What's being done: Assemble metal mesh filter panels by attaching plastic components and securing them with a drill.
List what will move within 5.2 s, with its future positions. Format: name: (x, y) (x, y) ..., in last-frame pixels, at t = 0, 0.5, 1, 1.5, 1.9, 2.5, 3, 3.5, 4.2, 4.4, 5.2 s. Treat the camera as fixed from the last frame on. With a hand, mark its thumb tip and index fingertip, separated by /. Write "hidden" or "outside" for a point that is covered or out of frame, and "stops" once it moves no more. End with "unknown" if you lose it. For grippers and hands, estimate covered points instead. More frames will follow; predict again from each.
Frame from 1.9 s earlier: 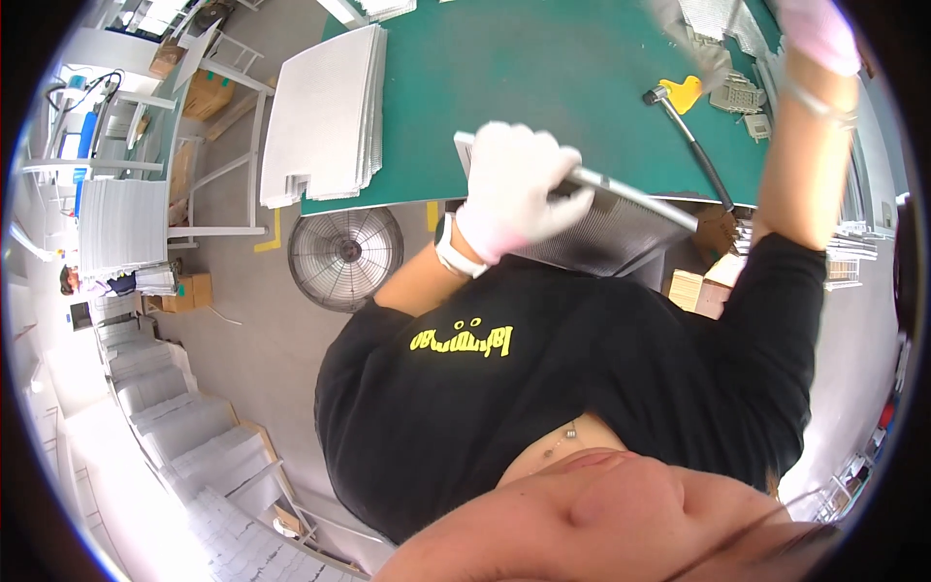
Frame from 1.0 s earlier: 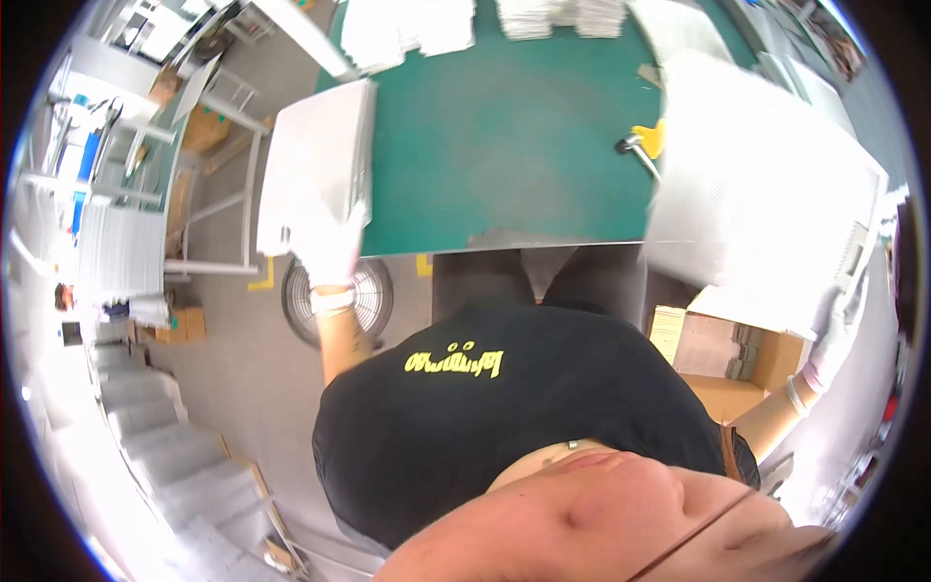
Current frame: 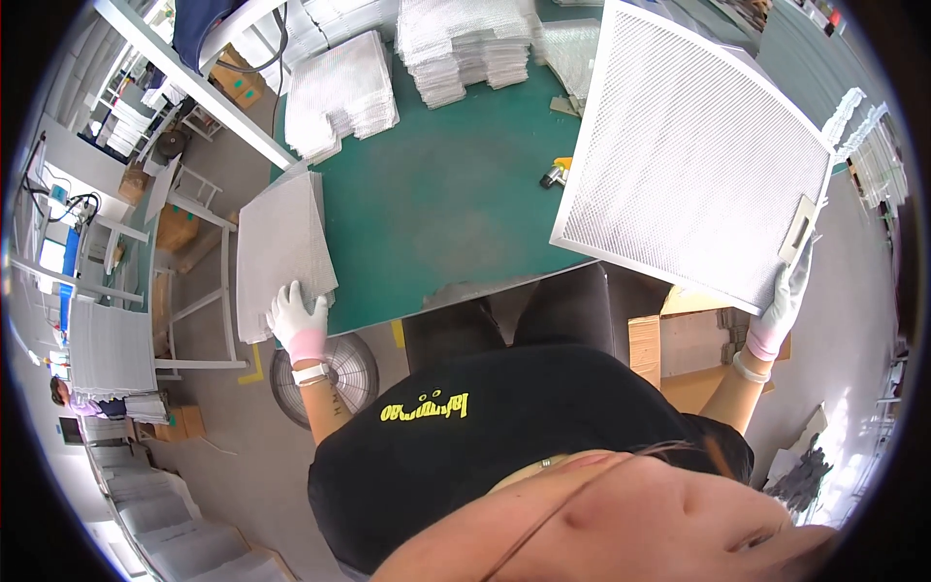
framed metal mesh filter panel: (695, 157) (737, 135) (755, 105) stops
notched fine metal mesh sheet: (282, 250) (277, 252) (361, 224) (456, 218) (454, 215) (454, 215) (454, 215) (454, 215) hidden hidden hidden
notched metal mesh sheet: (337, 87) (337, 87) (337, 87) (337, 87) (345, 72) (326, 86) (307, 114) (434, 194) (448, 213) (448, 214) (455, 200)
left hand: (321, 300)/(293, 283) (300, 296)/(288, 284) (373, 290)/(372, 285) (402, 185)/(391, 177) (323, 111)/(302, 109) (305, 101)/(293, 110) (270, 167)/(240, 146) (418, 264)/(400, 236) (419, 263)/(406, 238) (419, 264)/(405, 238) (422, 265)/(413, 235)
right hand: (789, 261)/(803, 237) (804, 252)/(821, 235) (811, 180)/(822, 172) (497, 216)/(479, 196) (386, 88)/(393, 73) (362, 83)/(371, 74) (398, 125)/(411, 52) (517, 258)/(514, 223) (512, 259)/(510, 228) (511, 262)/(512, 232) (549, 151)/(552, 136)

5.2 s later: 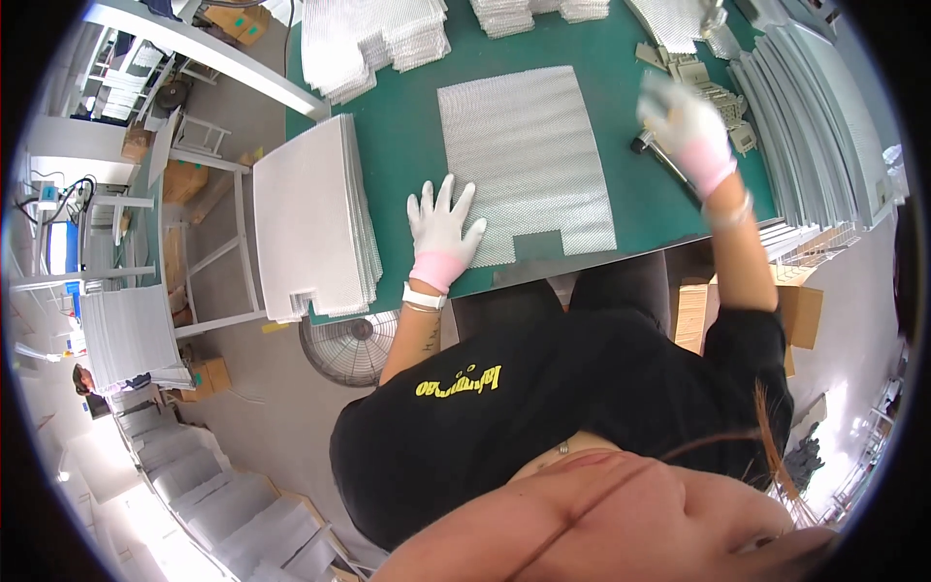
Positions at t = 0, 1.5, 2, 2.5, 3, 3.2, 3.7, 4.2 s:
notched metal mesh sheet: (684, 22) (660, 0) (702, 21) (596, 98) (526, 154) (525, 158) stops
left hand: (482, 223)/(471, 187) outside outside (438, 107)/(469, 96) (490, 217)/(448, 190) (494, 217)/(453, 191) (495, 217)/(454, 190) (374, 51)/(336, 42)
right hand: (646, 112)/(648, 93) outside (775, 69)/(775, 45) (700, 156)/(700, 135) (609, 199)/(608, 177) (604, 197)/(603, 176) (603, 198)/(603, 176) (467, 44)/(458, 21)

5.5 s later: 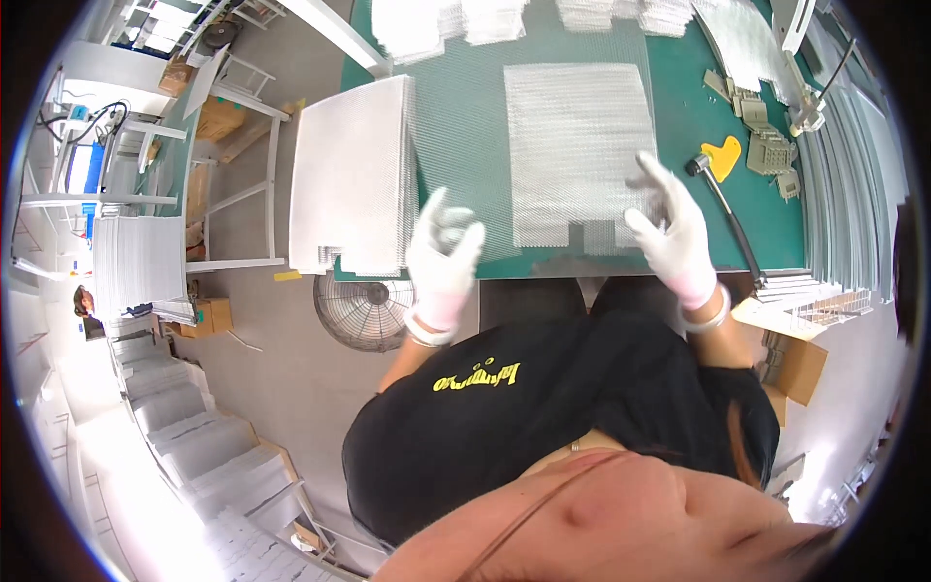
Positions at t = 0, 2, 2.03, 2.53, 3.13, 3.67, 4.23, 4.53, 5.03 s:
notched metal mesh sheet: (531, 134) (586, 144) (586, 144) (586, 144) (586, 144) (586, 144) (586, 144) hidden hidden
notched coarse metal mesh sheet: (742, 44) (743, 37) (746, 37) (747, 31) (732, 20) (738, 8) (517, 83) (581, 142) (582, 154)
left hand: (474, 224)/(436, 185) (567, 177)/(549, 124) (575, 177)/(557, 125) (613, 192)/(603, 138) (598, 199)/(589, 154) (617, 190)/(616, 154) (517, 198)/(507, 164) (527, 200)/(485, 155) (541, 186)/(515, 148)
right hand: (634, 213)/(640, 151) (748, 43)/(770, 48) (750, 41)/(773, 48) (750, 29)/(778, 41) (770, 9)/outside (822, 49)/(815, 20) (707, 205)/(723, 153) (662, 216)/(692, 152) (646, 195)/(662, 158)

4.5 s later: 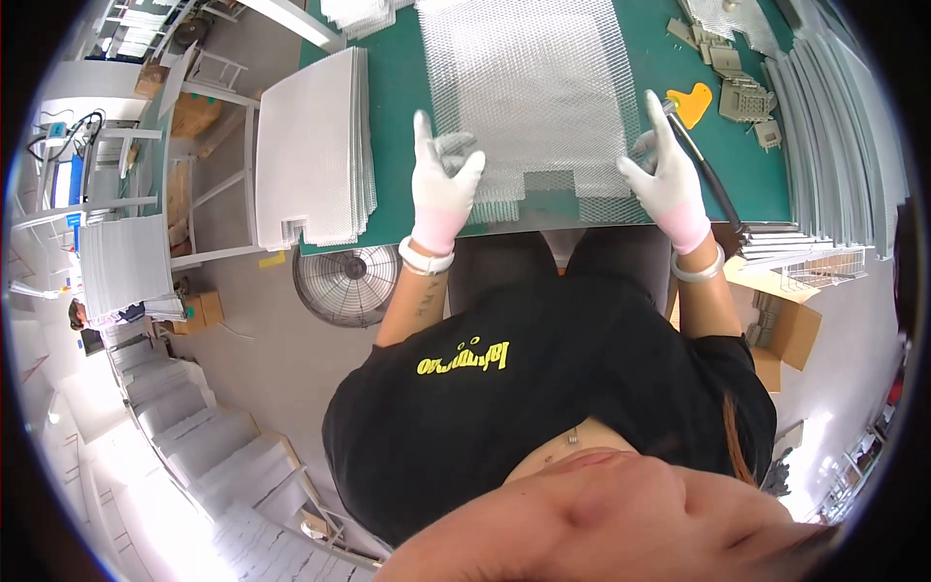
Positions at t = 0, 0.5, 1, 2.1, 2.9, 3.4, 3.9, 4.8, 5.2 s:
notched coarse metal mesh sheet: (531, 95) (538, 108) (538, 106) (551, 154) (548, 165) (548, 166) (546, 167) (568, 186) (577, 187)
grey plastic latch handle: hidden hidden hidden (568, 259) (564, 249) (562, 257) (561, 248) (619, 257) (617, 267)
left hand: (480, 157)/(436, 117) (499, 144)/(471, 109) (500, 143)/(473, 109) (525, 230)/(537, 230) (535, 238)/(544, 234) (553, 249)/(559, 257) (549, 242)/(559, 239) (610, 230)/(618, 187) (609, 240)/(622, 200)
right hand: (625, 165)/(653, 97) (610, 147)/(625, 108) (608, 145)/(620, 113) (575, 256)/(564, 250) (571, 244)/(568, 261) (599, 230)/(590, 237) (595, 230)/(587, 236) (626, 232)/(615, 231) (625, 233)/(613, 232)

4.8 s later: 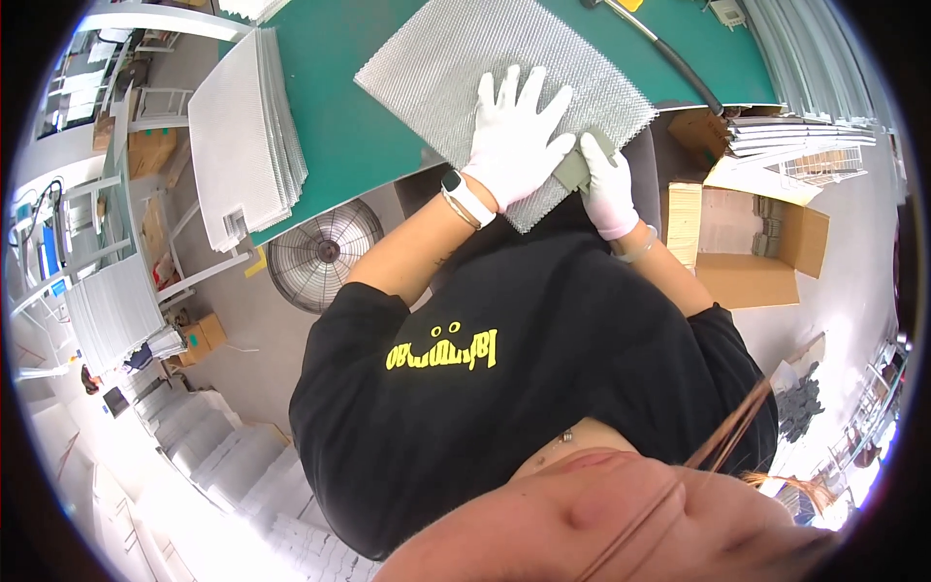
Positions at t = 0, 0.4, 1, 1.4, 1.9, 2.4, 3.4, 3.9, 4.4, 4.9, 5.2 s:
notched coarse metal mesh sheet: (502, 95) (512, 92) (489, 27) (489, 27) (489, 27) (489, 27) (473, 6) outside (462, 18) (466, 28) outside
grey plastic latch handle: (582, 160) (582, 172) (508, 86) (508, 86) (508, 86) (508, 86) (478, 59) (483, 53) (482, 73) (486, 80) (513, 80)
bendable aluminium frame strip: hidden hidden hidden (741, 160) (514, 194) (639, 167) (611, 171) (614, 174) (618, 155) (627, 169) (652, 191)
left hand: (569, 137)/(568, 89) (571, 149)/(575, 101) (567, 172)/(590, 141) (589, 195)/(598, 170) (302, 201)/(352, 184) (452, 194)/(425, 171) (557, 37)/(568, 32) (586, 50)/(575, 31) (549, 95)/(566, 81) (392, 103)/(391, 70) (400, 105)/(376, 81)
right hand: (590, 138)/(577, 140) (590, 140)/(576, 142) (741, 164)/(740, 172) (675, 177)/(651, 157) (759, 182)/(755, 173) outside (607, 116)/(596, 74) (602, 119)/(600, 80) (559, 39)/(559, 37) (577, 41)/(581, 51) (625, 49)/(615, 48)

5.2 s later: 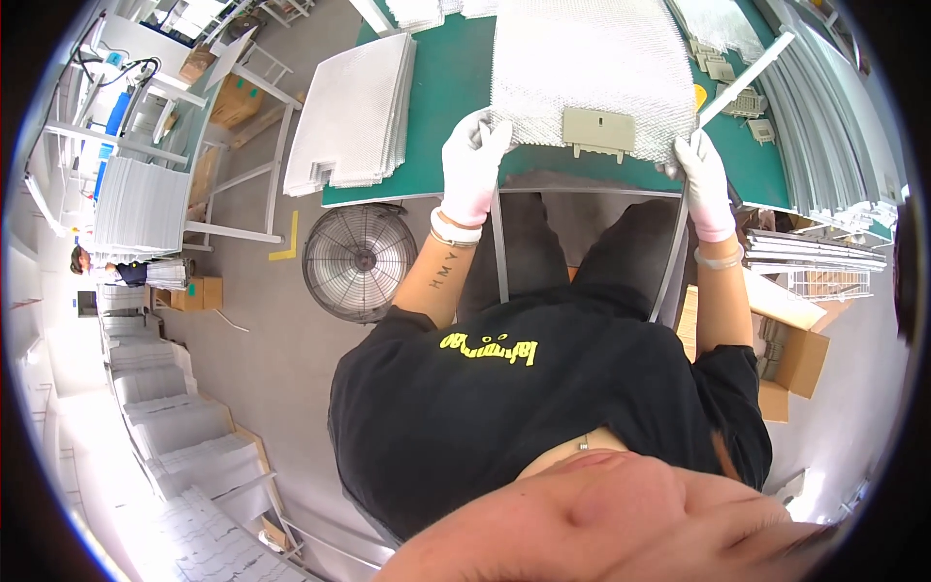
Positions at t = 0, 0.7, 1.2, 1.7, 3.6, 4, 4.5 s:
notched coarse metal mesh sheet: (589, 65) (541, 44) outside outside (571, 84) (592, 199) (598, 210)
grey plastic latch handle: (598, 131) (570, 156) (509, 89) (578, 11) (546, 23) (570, 111) hidden
bendable aluminium frame strip: (676, 247) (663, 238) (649, 162) (662, 126) (656, 89) (676, 175) (684, 190)
left hand: (507, 131)/(493, 109) (435, 178)/(425, 165) (380, 144)/(348, 103) (481, 29)/(459, 43) (430, 172)/(476, 170) (511, 196)/(542, 172) (595, 168)/(610, 154)
right hand: (674, 136)/(667, 136) (670, 143)/(667, 128) (639, 63)/(637, 49) (680, 38)/(687, 31) (722, 141)/(719, 142) (727, 272)/(743, 280) (733, 301)/(739, 273)

